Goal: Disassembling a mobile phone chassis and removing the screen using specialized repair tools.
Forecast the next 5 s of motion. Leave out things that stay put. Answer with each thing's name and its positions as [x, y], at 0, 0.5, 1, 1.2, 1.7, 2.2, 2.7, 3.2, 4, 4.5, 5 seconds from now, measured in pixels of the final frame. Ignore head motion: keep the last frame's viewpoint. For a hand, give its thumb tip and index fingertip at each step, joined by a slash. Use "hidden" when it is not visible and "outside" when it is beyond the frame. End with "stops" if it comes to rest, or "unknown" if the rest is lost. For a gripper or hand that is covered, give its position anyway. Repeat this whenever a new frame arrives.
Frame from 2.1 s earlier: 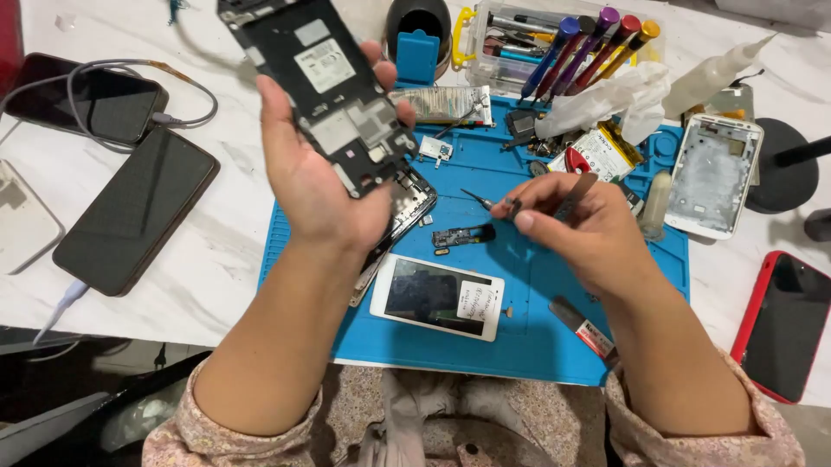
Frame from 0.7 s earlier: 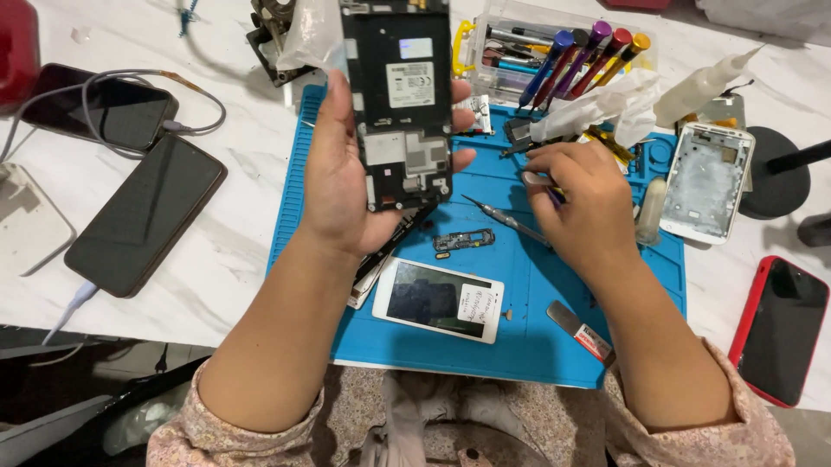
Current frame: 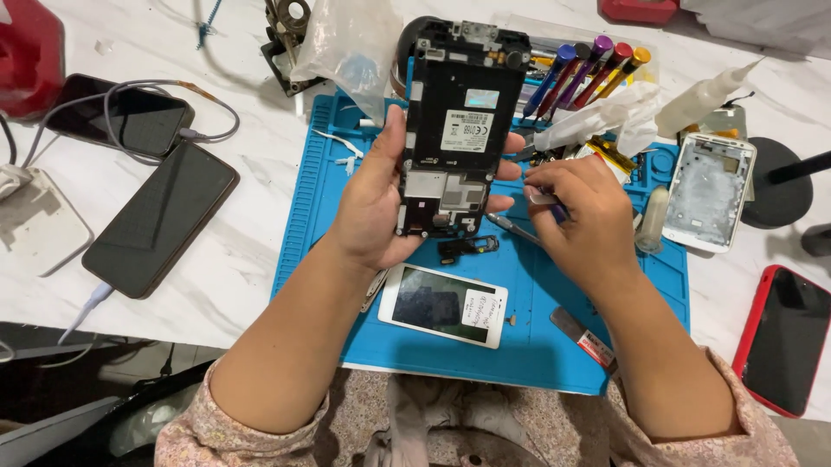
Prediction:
black phone chassis with display panel: [461, 132] [475, 145] [493, 162] [497, 166] [524, 170] [536, 177] [523, 131] [479, 154] [411, 193] [386, 174] [372, 178]
perforated metal tweezers: [543, 198] [543, 200] [544, 201] [544, 202] [560, 199] [577, 196] [597, 192] [595, 196] [589, 202] [594, 202] [579, 217]
left hand: [396, 114]/[498, 116] [418, 131]/[516, 138] [431, 147]/[526, 158] [435, 154]/[530, 164] [523, 232]/[498, 125] [541, 227]/[504, 143] [481, 180]/[506, 134] [426, 128]/[516, 134] [405, 241]/[412, 147] [387, 216]/[394, 149] [362, 220]/[373, 141]
right hand: [536, 192]/[531, 186] [542, 197]/[533, 189] [552, 204]/[536, 192] [556, 206]/[541, 198] [537, 192]/[539, 183] [531, 202]/[544, 168] [592, 164]/[554, 173] [593, 174]/[550, 175] [602, 168]/[550, 178] [604, 167]/[552, 177] [577, 190]/[541, 221]

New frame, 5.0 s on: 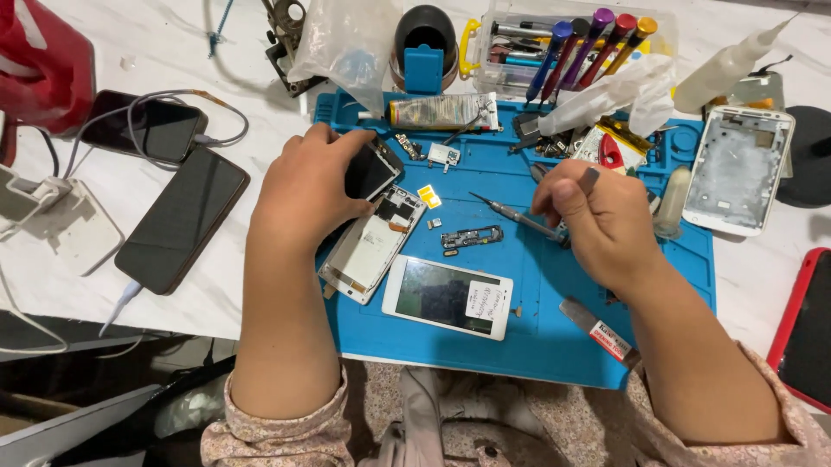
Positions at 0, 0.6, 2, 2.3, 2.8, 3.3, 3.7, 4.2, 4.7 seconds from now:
black phone chassis with display panel: [370, 171] [351, 152] [318, 189] stops
black phone frame with copper-colored plate: [327, 230] [338, 217] [281, 237] stops
white phone screen with handwritten label: [448, 297] [448, 297] [535, 220] [530, 209] [521, 196] [520, 196] [528, 199] stops
perforated metal tweezers: [573, 201] [487, 248] hidden hidden hidden hidden hidden hidden hidden
left hand: [361, 213]/[368, 134] [343, 187]/[351, 129] [432, 151]/[455, 120] [476, 179]/[491, 149] [467, 175]/[472, 149] [467, 180]/[471, 149] [472, 223]/[480, 157] stops
right hand: [567, 172]/[536, 207] [477, 259]/[483, 248] [610, 259]/[500, 201] [607, 204]/[491, 220] [604, 176]/[505, 208] [606, 177]/[502, 204] [604, 176]/[499, 203] [611, 172]/[501, 196] [618, 167]/[503, 189]

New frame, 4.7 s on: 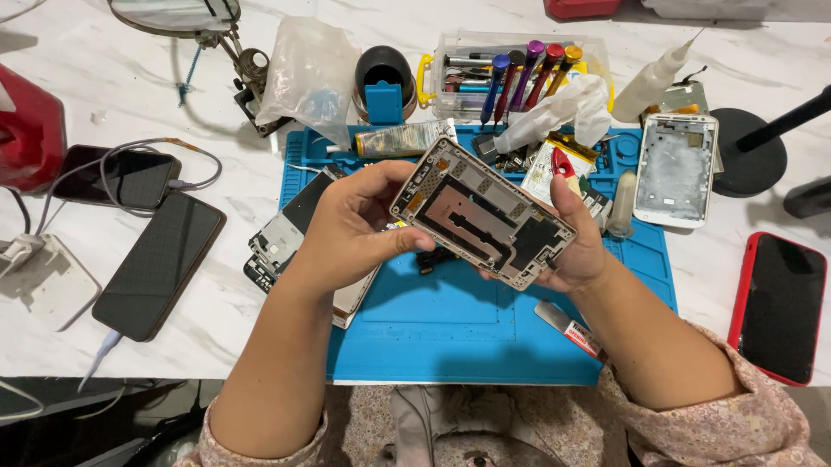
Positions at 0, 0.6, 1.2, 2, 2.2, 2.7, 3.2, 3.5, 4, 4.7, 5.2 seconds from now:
black phone chassis with display panel: [291, 223] [291, 223] [291, 223] [334, 205] [336, 203] [366, 212] hidden hidden hidden [414, 232] [416, 248]
black phone frame with copper-colored plate: [257, 272] [257, 272] [257, 272] [308, 267] [320, 265] [349, 262] [412, 229] [439, 207] [465, 208] [390, 236] [395, 245]
white phone screen with handwritten label: [483, 213] [483, 213] [474, 224] [444, 321] stops
perforated metal tweezers: hidden hidden hidden [468, 273] [464, 274] [468, 230] hidden hidden hidden hidden hidden
left hand: [439, 243]/[434, 181] [439, 246]/[436, 179] [423, 206]/[424, 181] [337, 238]/[328, 159] [341, 239]/[329, 161] [381, 239]/[382, 166] [408, 192]/[438, 158] [413, 181]/[442, 149] [419, 185]/[438, 154] [448, 217]/[474, 202] [454, 225]/[481, 209]
right hand: [557, 179]/[462, 207] [555, 178]/[458, 203] [514, 236]/[459, 216] [461, 285]/[450, 283] [468, 280]/[444, 270] [488, 241]/[471, 224] [457, 239]/[469, 182] [457, 225]/[448, 205] [490, 200]/[477, 206] [473, 219]/[481, 177] [489, 197]/[483, 203]

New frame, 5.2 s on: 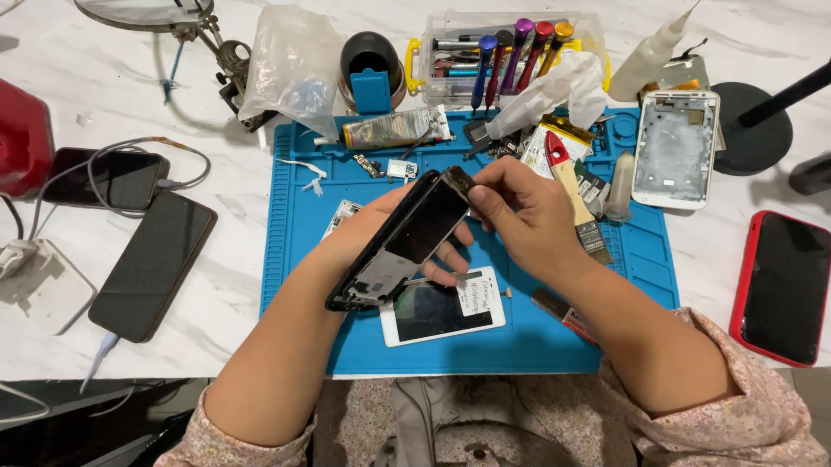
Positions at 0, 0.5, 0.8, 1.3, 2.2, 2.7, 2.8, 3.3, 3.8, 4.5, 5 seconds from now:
black phone chassis with display panel: [405, 241] [394, 227] [396, 223] [437, 222] hidden hidden hidden hidden hidden hidden hidden
black phone frame with copper-colored plate: [380, 240] [381, 236] [389, 232] [416, 230] [418, 211] [308, 214] [282, 220] [283, 225] [270, 230] [246, 237] [246, 237]
white phone midframe with silver plate: [675, 148] [675, 148] [673, 139] [710, 103] [455, 199] [335, 224] [311, 208] [303, 216] [296, 222] [285, 233] [285, 233]
cream phone with open back and label: [343, 218] [343, 218] [343, 218] [343, 218] [343, 218] [343, 218] [343, 218] [343, 218] [343, 218] [354, 280] [345, 271]
metal-backed display with orange flex cable: [684, 74] [684, 74] [684, 74] [684, 74] [684, 74] [684, 74] [684, 74] [684, 74] [684, 74] [708, 127] [680, 66]
translucent needle-tip squeeze bottle: [645, 62] [645, 62] [645, 62] [645, 62] [645, 62] [645, 62] [645, 62] [645, 62] [645, 62] [645, 62] [625, 79]
left hand: [443, 217]/[471, 199] [415, 178]/[431, 147] [390, 159]/[409, 138] [398, 160]/[414, 152] [383, 169]/[369, 127] [288, 135]/[267, 85] [255, 134]/[280, 124] [255, 161]/[248, 142] [320, 186]/[307, 188] [386, 280]/[358, 216] [360, 226]/[372, 199]
right hand: [479, 186]/[474, 193] [634, 117]/[647, 102] [648, 140]/[711, 81] [738, 90]/[748, 67] [454, 219]/[461, 157] [445, 233]/[445, 172] [437, 249]/[431, 214] [469, 217]/[467, 197] [750, 95]/[741, 84] [713, 125]/[757, 103] [708, 84]/[730, 86]

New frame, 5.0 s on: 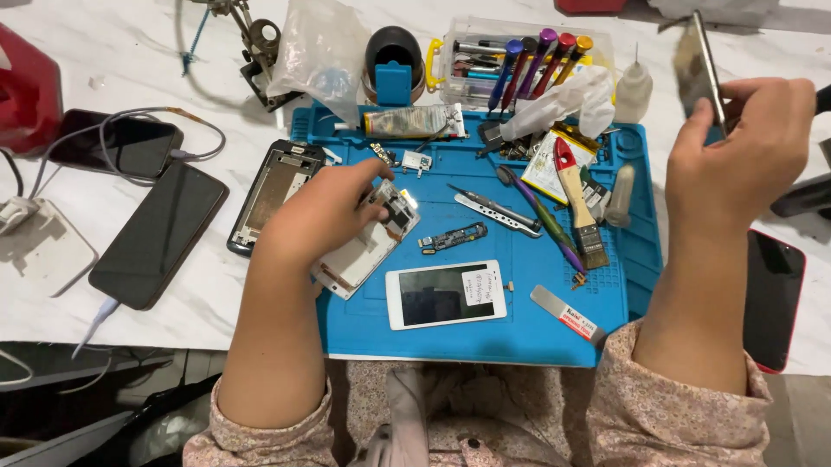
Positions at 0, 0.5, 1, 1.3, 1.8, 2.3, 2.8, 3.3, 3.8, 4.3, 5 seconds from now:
cream phone with open back and label: [367, 241] [390, 203] [422, 199] [431, 198] [386, 209] [378, 213] [381, 216] stops
metal-backed display with orange flex cable: [697, 71] [702, 113] [667, 136] [662, 141] [659, 150] [652, 155] [663, 134] [665, 172] stops
translucent needle-tip squeeze bottle: [632, 91] [618, 121] stops
left hand: [376, 206]/[388, 182] [390, 166]/[391, 148] [400, 163]/[399, 148] [406, 165]/[407, 144] [421, 157]/[448, 143] [374, 123]/[441, 157] [373, 121]/[438, 159] [376, 124]/[440, 156] [369, 123]/[447, 154] stops
right hand: [708, 100]/[727, 103] [698, 140]/[716, 120] [637, 181]/[662, 131] [633, 184]/[669, 125] [627, 199]/[663, 121] [622, 203]/[656, 126] [608, 175]/[630, 127] [493, 215]/[496, 191] [485, 231]/[482, 212] [496, 231]/[488, 209] [502, 229]/[491, 203]

